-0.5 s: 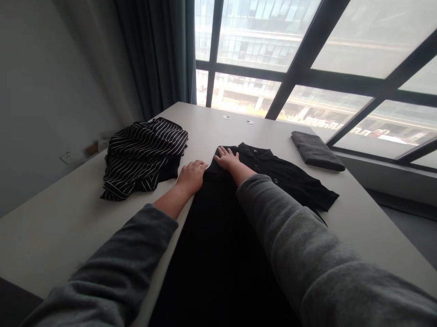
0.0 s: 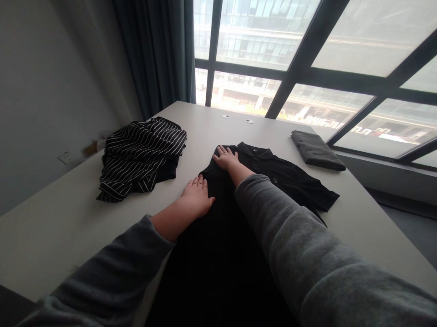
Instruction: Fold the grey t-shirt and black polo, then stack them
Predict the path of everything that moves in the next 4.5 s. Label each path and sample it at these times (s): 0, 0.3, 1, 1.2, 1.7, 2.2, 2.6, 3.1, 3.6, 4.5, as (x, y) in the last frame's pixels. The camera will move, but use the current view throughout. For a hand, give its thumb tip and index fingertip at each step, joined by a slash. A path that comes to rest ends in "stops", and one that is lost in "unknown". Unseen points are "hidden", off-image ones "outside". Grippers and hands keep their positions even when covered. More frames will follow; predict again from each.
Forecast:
black polo shirt: (240, 222) (240, 220) (240, 220) (239, 218) (238, 215) (238, 215) (239, 217) (238, 215) (234, 214) (247, 227)
left hand: (213, 196)/(204, 179) (214, 203)/(205, 194) (201, 220)/(198, 200) (209, 205)/(203, 194) (218, 174)/(214, 163) (211, 180)/(208, 168) (212, 181)/(207, 168) (218, 185)/(217, 171) (219, 192)/(216, 176) (226, 196)/(224, 185)

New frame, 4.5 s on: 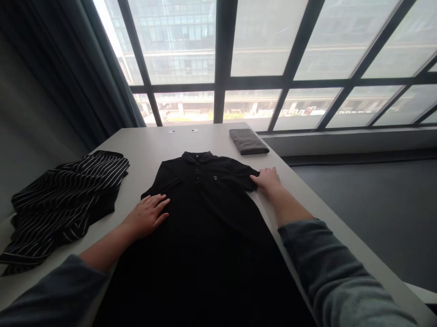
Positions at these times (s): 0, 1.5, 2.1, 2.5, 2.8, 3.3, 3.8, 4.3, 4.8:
left hand: (169, 212)/(171, 200) (215, 167)/(214, 163) (220, 172)/(218, 170) (224, 179)/(219, 174) (225, 179)/(222, 175) (227, 180)/(221, 175) (229, 180)/(225, 175) (238, 192)/(244, 188) (246, 201)/(254, 196)
right hand: (252, 175)/(261, 172) (232, 163)/(227, 156) (233, 185)/(236, 182) (237, 195)/(245, 193) (244, 191)/(248, 190) (248, 189)/(247, 189) (249, 191)/(245, 191) (232, 171)/(229, 164) (228, 166)/(226, 158)

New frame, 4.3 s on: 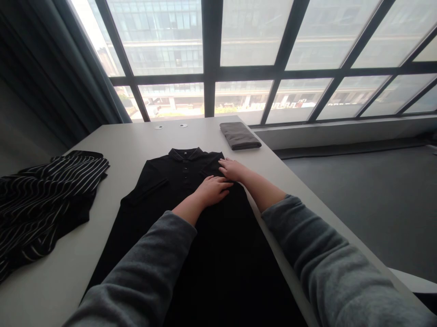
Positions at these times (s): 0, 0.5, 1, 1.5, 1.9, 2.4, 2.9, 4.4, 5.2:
black polo shirt: (193, 232) (186, 231) (189, 233) (189, 230) (191, 230) (192, 230) (192, 232) (182, 253) (182, 253)
left hand: (228, 191)/(234, 186) (235, 201)/(244, 194) (217, 181)/(212, 171) (215, 180)/(206, 170) (215, 180)/(204, 170) (212, 179)/(202, 170) (212, 179)/(202, 170) (178, 266)/(182, 236) (156, 247)/(154, 223)
right hand: (221, 168)/(218, 161) (218, 163)/(216, 154) (219, 165)/(220, 155) (217, 169)/(218, 162) (207, 162)/(211, 154) (205, 164)/(205, 154) (211, 154)/(217, 147) (253, 307)/(244, 263) (198, 248)/(202, 217)

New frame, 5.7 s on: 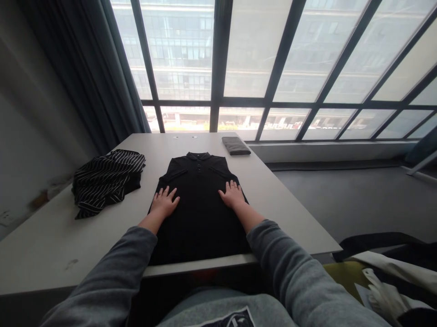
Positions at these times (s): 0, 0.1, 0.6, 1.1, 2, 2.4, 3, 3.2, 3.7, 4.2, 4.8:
left hand: (179, 197)/(175, 188) (178, 196)/(173, 188) (180, 192)/(173, 186) (173, 211)/(169, 199) (162, 251)/(166, 232) (178, 227)/(177, 219) (220, 201)/(222, 191) (224, 230)/(233, 217) (209, 241)/(221, 229) (176, 236)/(184, 220) (188, 211)/(191, 199)
right hand: (219, 190)/(228, 182) (220, 189)/(230, 182) (227, 192)/(231, 182) (232, 211)/(234, 197) (218, 200)/(222, 188) (229, 257)/(216, 230) (229, 196)/(224, 186) (231, 197)/(224, 188) (225, 205)/(220, 194) (229, 264)/(210, 245) (205, 219)/(201, 202)

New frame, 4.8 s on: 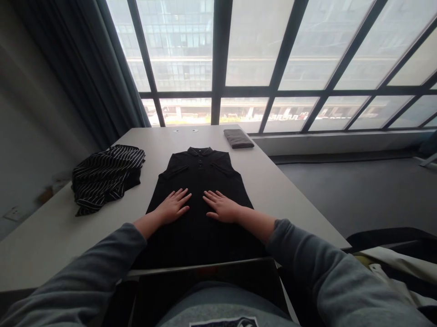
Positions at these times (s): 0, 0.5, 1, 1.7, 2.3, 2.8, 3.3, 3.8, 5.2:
left hand: (188, 208)/(192, 195) (181, 248)/(187, 228) (203, 238)/(204, 221) (206, 221)/(201, 205) (162, 235)/(157, 219) (162, 235)/(157, 220) (162, 236)/(157, 220) (161, 239)/(157, 223) (181, 166)/(175, 160)
right hand: (206, 216)/(202, 198) (209, 267)/(193, 248) (227, 233)/(223, 215) (226, 234)/(223, 215) (227, 233)/(223, 214) (227, 233)/(224, 215) (226, 233)/(223, 215) (226, 234)/(223, 215) (218, 163)/(220, 158)

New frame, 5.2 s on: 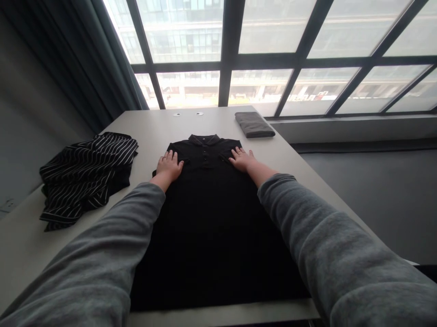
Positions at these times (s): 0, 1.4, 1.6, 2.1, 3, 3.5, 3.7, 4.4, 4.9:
black polo shirt: (208, 207) (202, 208) (202, 211) (219, 209) (222, 206) (222, 206) (222, 206) (225, 208) (209, 209)
left hand: (182, 162)/(174, 154) (111, 291)/(116, 290) (119, 286)/(126, 282) (187, 300)/(195, 292) (195, 264)/(199, 235) (215, 255)/(218, 240) (244, 265)/(247, 253) (294, 269)/(296, 268) (242, 270)/(244, 272)
right hand: (229, 158)/(231, 150) (159, 167)/(161, 166) (167, 160)/(170, 161) (198, 167)/(199, 167) (194, 171)/(198, 161) (235, 159)/(233, 160) (251, 162)/(246, 161) unknown

